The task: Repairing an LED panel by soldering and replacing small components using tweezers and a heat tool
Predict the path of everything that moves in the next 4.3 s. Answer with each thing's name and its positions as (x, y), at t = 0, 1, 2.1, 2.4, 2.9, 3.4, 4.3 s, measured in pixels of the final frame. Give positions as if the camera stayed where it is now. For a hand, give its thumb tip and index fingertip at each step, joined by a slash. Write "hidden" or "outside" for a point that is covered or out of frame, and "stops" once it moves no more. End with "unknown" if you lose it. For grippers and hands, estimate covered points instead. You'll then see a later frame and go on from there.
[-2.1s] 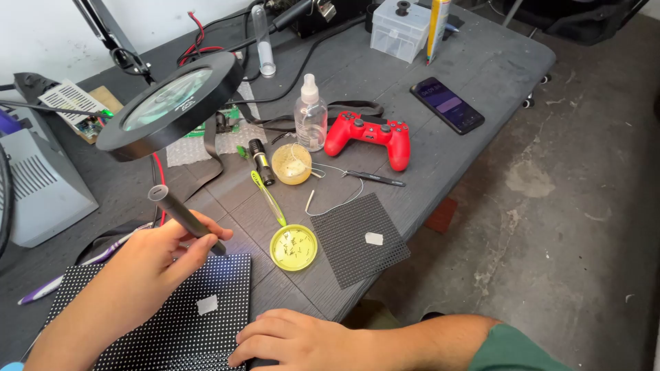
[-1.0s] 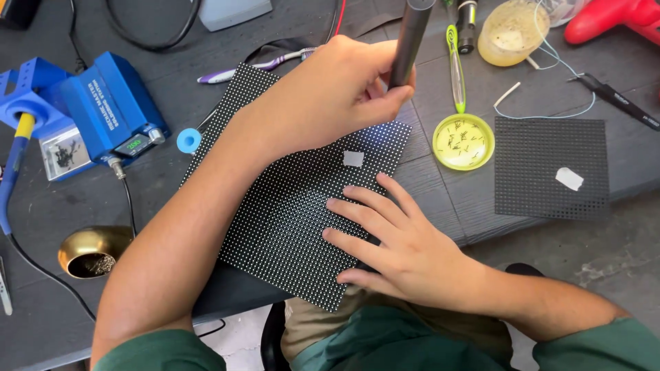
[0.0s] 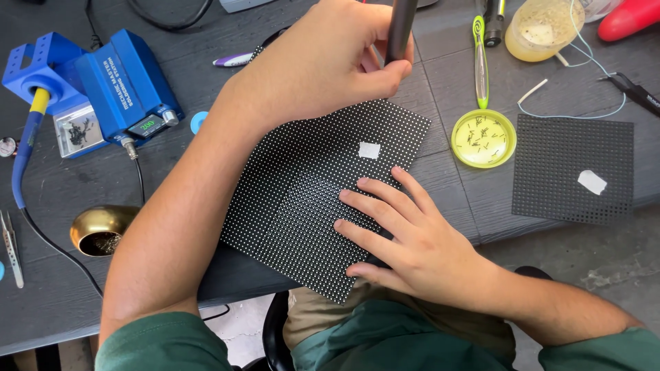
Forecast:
gray pen-style electric screwdriver: (400, 29) (402, 30) (392, 32) (389, 32) (388, 28) (386, 23) (380, 20)
left hand: (400, 67)/(402, 71) (401, 76)/(401, 83) (395, 82)/(380, 73) (398, 83)/(395, 78) (393, 75)/(395, 69) (392, 71)/(393, 70) (380, 75)/(386, 72)
right hand: (344, 270)/(340, 226) (342, 270)/(335, 225) (400, 123)/(405, 114) (404, 120)/(412, 118) (430, 121)/(446, 126) (460, 140)/(472, 140) (377, 116)/(386, 110)

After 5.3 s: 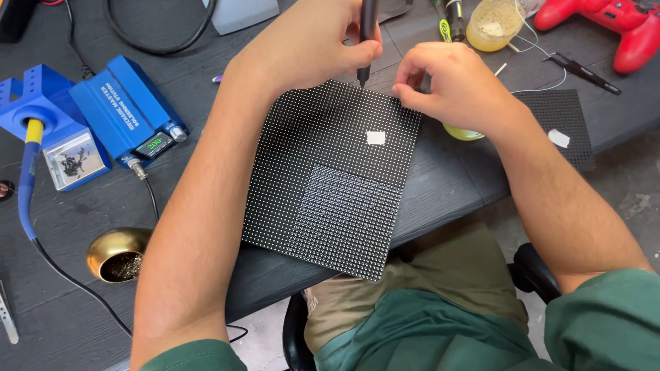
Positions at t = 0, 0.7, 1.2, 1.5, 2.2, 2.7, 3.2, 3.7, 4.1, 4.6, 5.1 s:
gray pen-style electric screwdriver: (367, 26) (370, 23) (365, 30) (366, 29) (366, 30) (365, 34) (365, 37) (339, 39) stops
left hand: (369, 50)/(372, 55) (371, 56)/(371, 64) (364, 60)/(368, 59) (367, 61)/(370, 60) (365, 57)/(370, 57) (365, 54)/(359, 61) (366, 53)/(361, 58) (351, 39)/(326, 65) (351, 42)/(331, 65) (350, 43)/(331, 65) (349, 51)/(347, 59)
right hand: (397, 89)/(403, 91) (471, 82)/(481, 86) (378, 93)/(380, 87) (362, 98)/(375, 90) (358, 93)/(377, 91) (358, 93)/(376, 93) (358, 93)/(376, 93) (360, 91)/(364, 92) (368, 85)/(373, 87) (377, 84)/(380, 84) (392, 70)/(399, 71)

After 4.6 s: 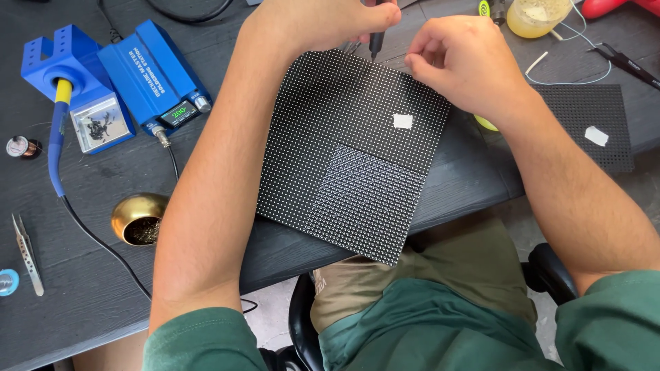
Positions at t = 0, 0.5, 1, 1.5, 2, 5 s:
gray pen-style electric screwdriver: (378, 14) (382, 12) outside (389, 5) (387, 15) (408, 23)
left hand: (390, 15)/(368, 38) (388, 24)/(385, 32) (389, 26)/(388, 26) (393, 17)/(390, 29) (392, 19)/(386, 32) (412, 59)/(431, 43)
right hand: (412, 63)/(415, 63) (430, 48)/(438, 50) (532, 78)/(531, 85) (565, 113)/(559, 110) (420, 102)/(434, 83) (519, 87)/(538, 85)

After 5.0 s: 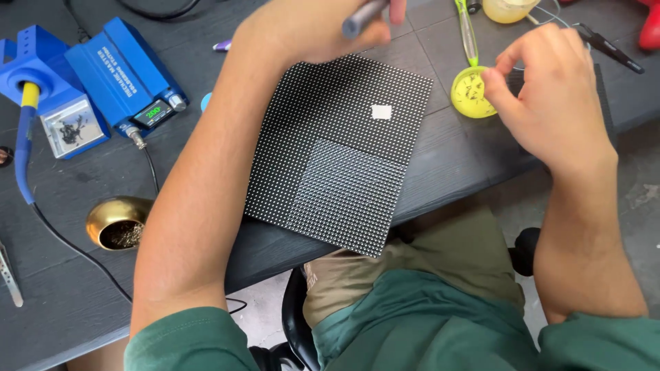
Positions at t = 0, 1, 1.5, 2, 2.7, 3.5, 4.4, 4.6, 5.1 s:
gray pen-style electric screwdriver: (371, 12) (390, 42) (421, 58) (423, 59) (419, 57) (406, 21) outside outside (435, 3)
left hand: (378, 49)/(396, 32) (379, 95)/(407, 50) (407, 103)/(442, 63) (406, 104)/(447, 64) (411, 100)/(455, 50) (448, 14)/(456, 39) outside/(439, 1) (445, 9)/(439, 1) (443, 24)/(442, 7)
right hand: (488, 73)/(507, 71) (388, 194)/(417, 145) (394, 188)/(419, 151) (393, 188)/(420, 151) (393, 189)/(424, 146) (393, 188)/(428, 121) (400, 178)/(416, 128) stops

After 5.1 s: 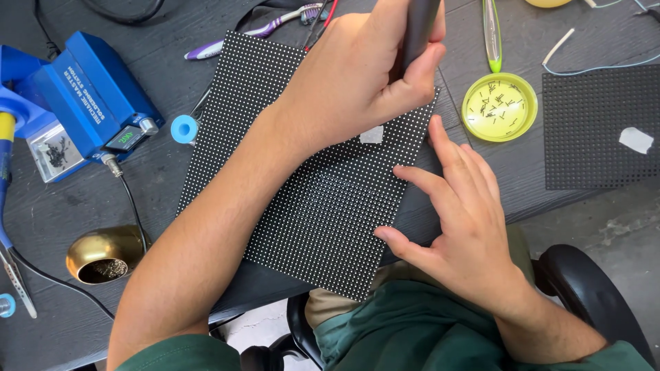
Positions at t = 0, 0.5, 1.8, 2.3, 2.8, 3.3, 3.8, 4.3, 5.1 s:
gray pen-style electric screwdriver: (419, 26) (436, 23) (427, 38) (421, 39) (424, 27) (427, 21) (414, 29) (380, 24) (382, 34)
left hand: (430, 54)/(428, 33) (441, 70)/(426, 57) (440, 92)/(433, 94) (432, 95)/(420, 95) (433, 89)/(423, 78) (429, 83)/(400, 79) (425, 78)/(398, 72) (397, 53)/(372, 58) (397, 74)/(377, 67)
right hand: (376, 230)/(398, 171) (377, 228)/(397, 172) (384, 250)/(411, 171) (363, 208)/(388, 144) (366, 209)/(388, 137) (362, 200)/(380, 134) (363, 199)/(379, 134) (360, 199)/(377, 134) (358, 200)/(374, 138)

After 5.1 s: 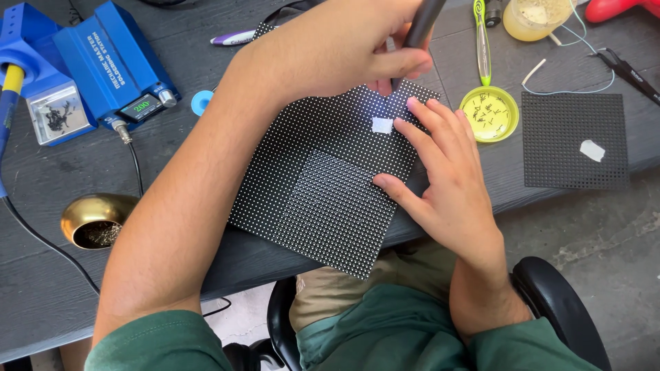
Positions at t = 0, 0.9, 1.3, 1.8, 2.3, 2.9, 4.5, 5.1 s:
gray pen-style electric screwdriver: (420, 28) (406, 31) (401, 32) (400, 34) (402, 38) (400, 47) (387, 47) (393, 60)
left hand: (428, 63)/(411, 55) (417, 60)/(401, 62) (410, 61)/(396, 59) (412, 62)/(386, 62) (413, 62)/(386, 71) (402, 66)/(383, 77) (372, 84)/(369, 71) (372, 120)/(380, 82)
right hand: (376, 178)/(396, 123) (381, 154)/(394, 118) (401, 111)/(399, 104) (432, 106)/(425, 97) (479, 108)/(488, 98) (382, 115)/(392, 103) (469, 130)/(477, 124) (397, 162)/(428, 95)

